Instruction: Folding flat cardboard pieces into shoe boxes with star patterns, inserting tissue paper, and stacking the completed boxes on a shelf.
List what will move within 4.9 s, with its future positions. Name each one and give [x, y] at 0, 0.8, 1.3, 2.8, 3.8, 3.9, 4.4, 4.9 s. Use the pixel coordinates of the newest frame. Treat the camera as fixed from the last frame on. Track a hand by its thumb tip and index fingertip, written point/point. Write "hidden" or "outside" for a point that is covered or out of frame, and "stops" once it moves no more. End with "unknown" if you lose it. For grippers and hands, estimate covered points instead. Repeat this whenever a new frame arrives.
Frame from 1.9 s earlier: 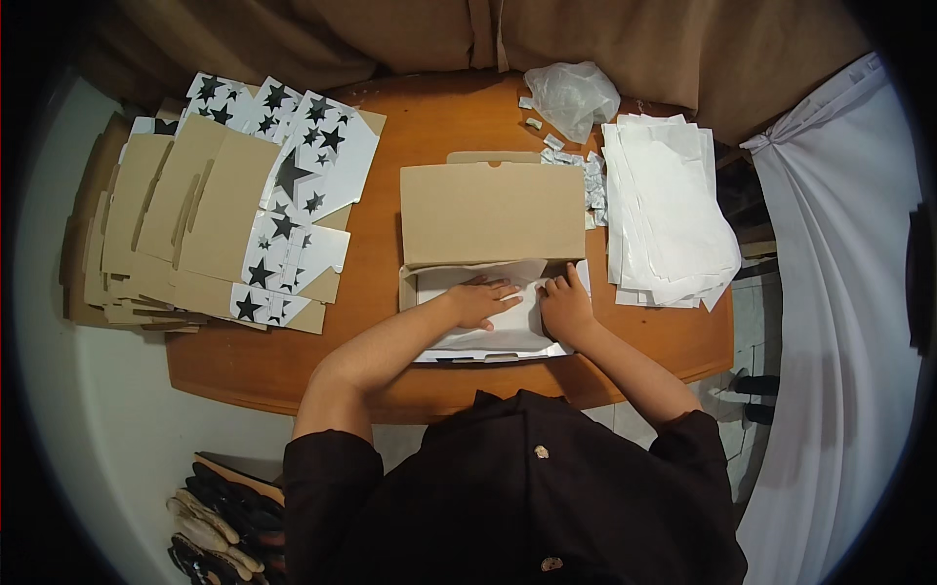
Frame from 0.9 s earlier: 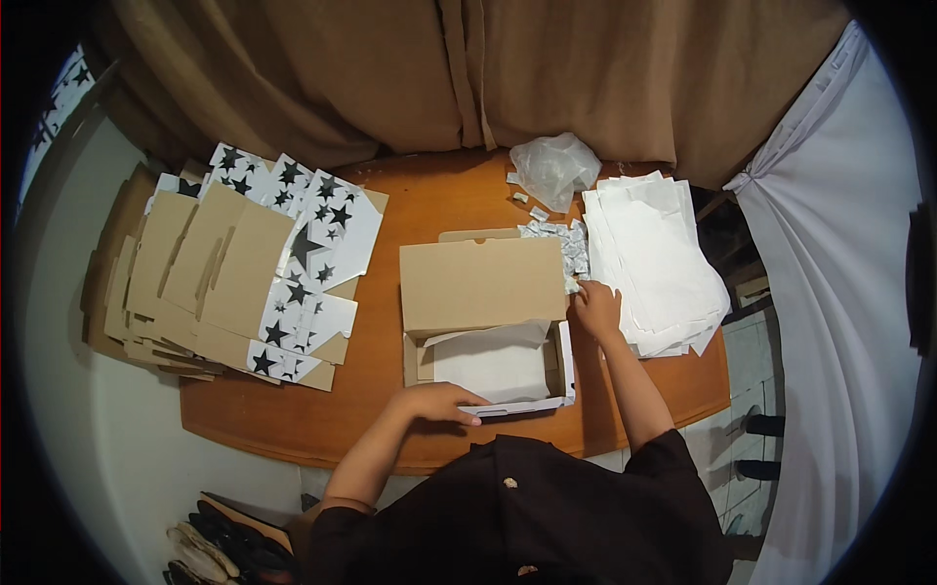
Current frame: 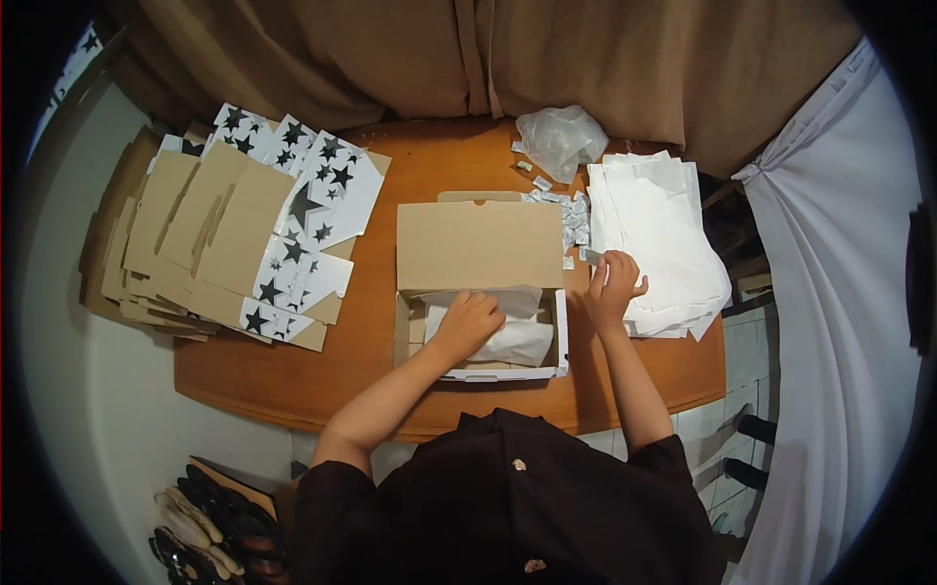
left hand: [503, 330]/[497, 325] [454, 318]/[461, 278] [455, 330]/[457, 328] [447, 291]/[443, 289] [480, 353]/[498, 334] [492, 353]/[510, 334] [521, 328]/[533, 317] [518, 329]/[523, 313]
right hand: [599, 265]/[600, 260] [510, 352]/[513, 346] [505, 354]/[512, 352] [554, 304]/[536, 286] [539, 332]/[546, 318] [542, 328]/[549, 312] [578, 347]/[563, 318] [524, 362]/[525, 347]

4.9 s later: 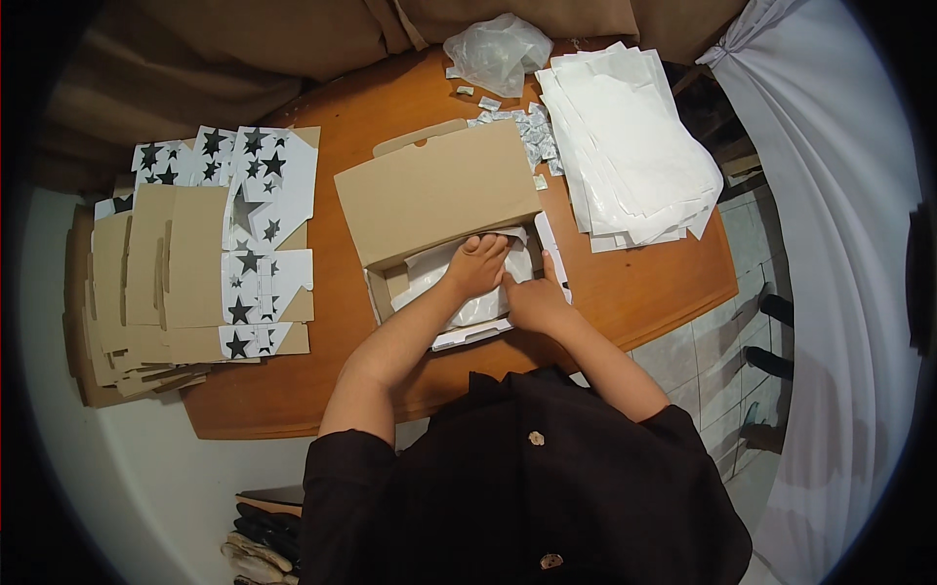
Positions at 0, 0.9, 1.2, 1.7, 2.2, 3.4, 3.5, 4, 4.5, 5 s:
left hand: [503, 267]/[504, 248] [458, 248]/[474, 229] [434, 249]/[441, 246] [436, 311]/[438, 305] [435, 309]/[439, 292] [444, 324]/[438, 315] [457, 322]/[451, 312] [453, 345]/[459, 332] [435, 322]/[432, 305] [431, 321]/[434, 307]
right hand: [518, 303]/[515, 284] [510, 282]/[506, 274] [511, 283]/[512, 279] [487, 265]/[498, 263] [479, 273]/[475, 257] [519, 283]/[554, 213] [501, 300]/[541, 231] [504, 298]/[510, 267] [508, 298]/[515, 266] [513, 290]/[513, 270]

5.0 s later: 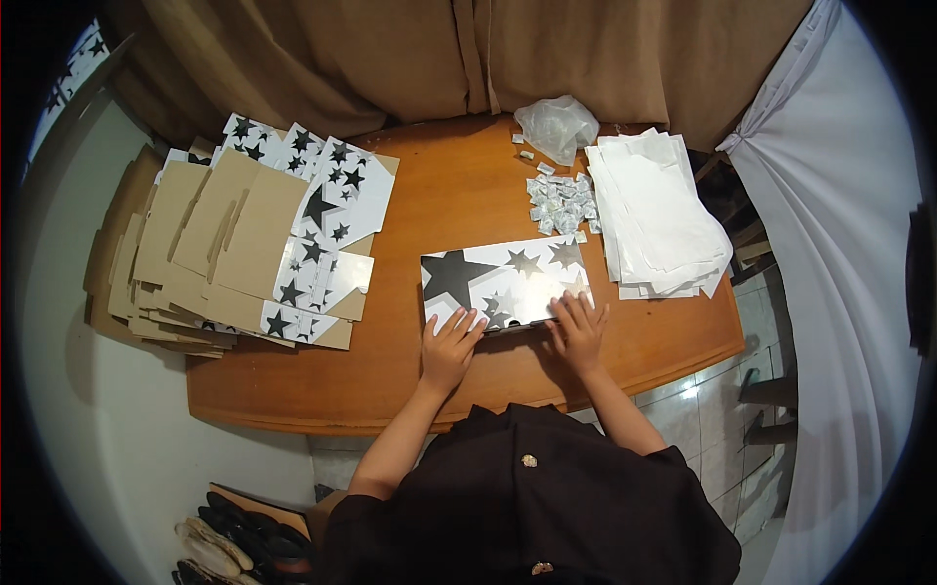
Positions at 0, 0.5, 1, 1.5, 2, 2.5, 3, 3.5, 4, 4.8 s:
star-patterned shoe box: [505, 287] [507, 287] [507, 289] [507, 285] [507, 287] [508, 288] [472, 305] [433, 315] [299, 346] hidden
right hand: [551, 322]/[555, 303] [524, 340]/[523, 328] [524, 337]/[519, 333] [524, 337]/[519, 332] [521, 328]/[523, 313] [528, 331]/[525, 316] [558, 333]/[564, 305] [492, 368]/[496, 316] [431, 428]/[466, 354] unknown

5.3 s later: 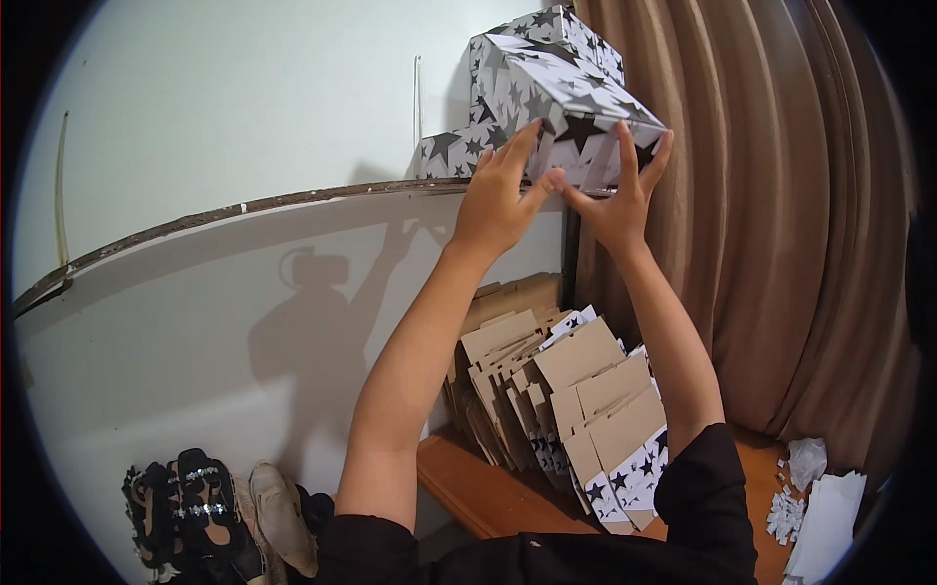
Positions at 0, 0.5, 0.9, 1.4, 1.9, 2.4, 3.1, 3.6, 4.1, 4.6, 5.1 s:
star-patterned shoe box: [568, 114] [516, 90] [504, 96] [516, 100] [529, 105] [541, 109] [541, 109] [541, 109] hidden hidden hidden
star-patterned shoe box: [632, 443] [632, 443] [632, 443] [632, 443] [632, 443] [649, 453] [720, 458] [765, 525] [765, 540] [745, 559] outside
left hand: [561, 178]/[533, 126] [498, 209]/[502, 165] [498, 218]/[500, 173] [520, 250]/[531, 213] [570, 532]/[572, 524] [609, 541]/[624, 525] [678, 469]/[682, 460] [691, 485]/[692, 497] [704, 500]/[714, 492] [702, 511]/[712, 519] [652, 537]/[641, 545]
right hand: [558, 189]/[621, 124] [557, 106]/[573, 81] [533, 126]/[535, 110] [602, 332]/[611, 321] [610, 530]/[647, 505] [618, 564]/[629, 547] [730, 568]/[737, 557] [819, 554]/[800, 550] [797, 556]/[784, 559] [792, 555]/[784, 555] [753, 574]/outside

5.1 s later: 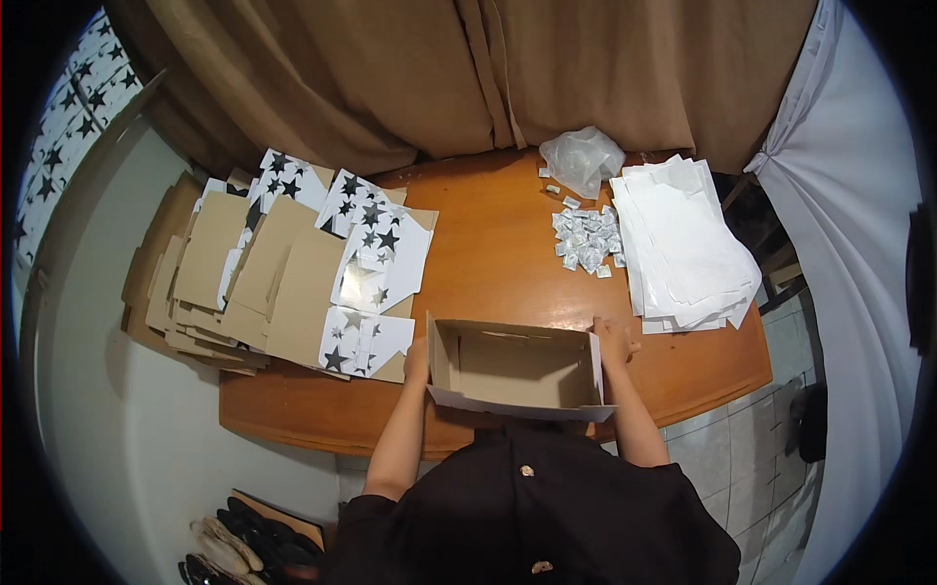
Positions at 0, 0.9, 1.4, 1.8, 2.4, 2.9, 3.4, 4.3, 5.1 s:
star-patterned shoe box: [515, 371] [528, 363] [527, 368] [529, 364] [531, 364] [529, 357] [529, 359] [529, 365] [520, 332]
left hand: [431, 332]/[435, 340] [470, 391]/[466, 361] [465, 367]/[445, 351] [468, 356]/[448, 329] [466, 361]/[468, 340] [484, 374]/[486, 355] [485, 374]/[486, 354] [488, 344]/[446, 308] [408, 300]/[427, 298]
right hand: [596, 318]/[590, 333] [618, 349]/[611, 315] [630, 332]/[611, 325] [601, 349]/[604, 322] [590, 351]/[603, 326] [578, 352]/[587, 304] [579, 355]/[603, 308] [579, 349]/[591, 327] [651, 313]/[618, 326]

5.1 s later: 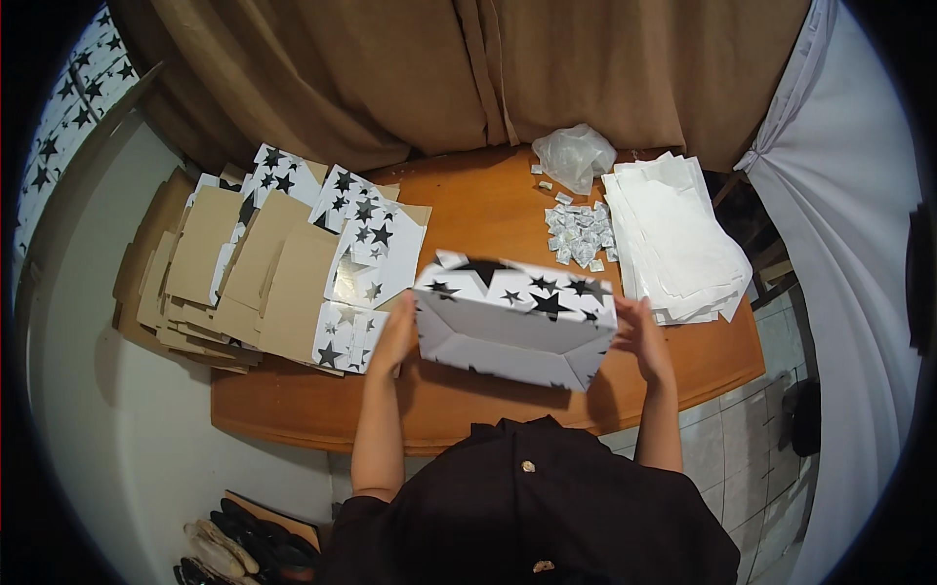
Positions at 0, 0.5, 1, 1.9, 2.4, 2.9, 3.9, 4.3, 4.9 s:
star-patterned shoe box: [512, 322] [508, 302] [510, 325] [511, 325] [510, 323] [509, 314] stops
white tissue paper sheet: [675, 237] [675, 237] [675, 237] [675, 237] [675, 237] [675, 237] [674, 249] [611, 312] [506, 316]
left hand: [401, 294]/[419, 293] [440, 366]/[419, 325] [445, 373]/[430, 342] [512, 377]/[512, 345] unknown
right hand: [641, 303]/[608, 316] [610, 333]/[597, 324] [597, 366]/[593, 348] [523, 374]/[520, 336] [525, 373]/[520, 337] [574, 308]/[565, 287] [643, 314]/[644, 310] [561, 368]/[561, 358] [543, 359]/[553, 330]

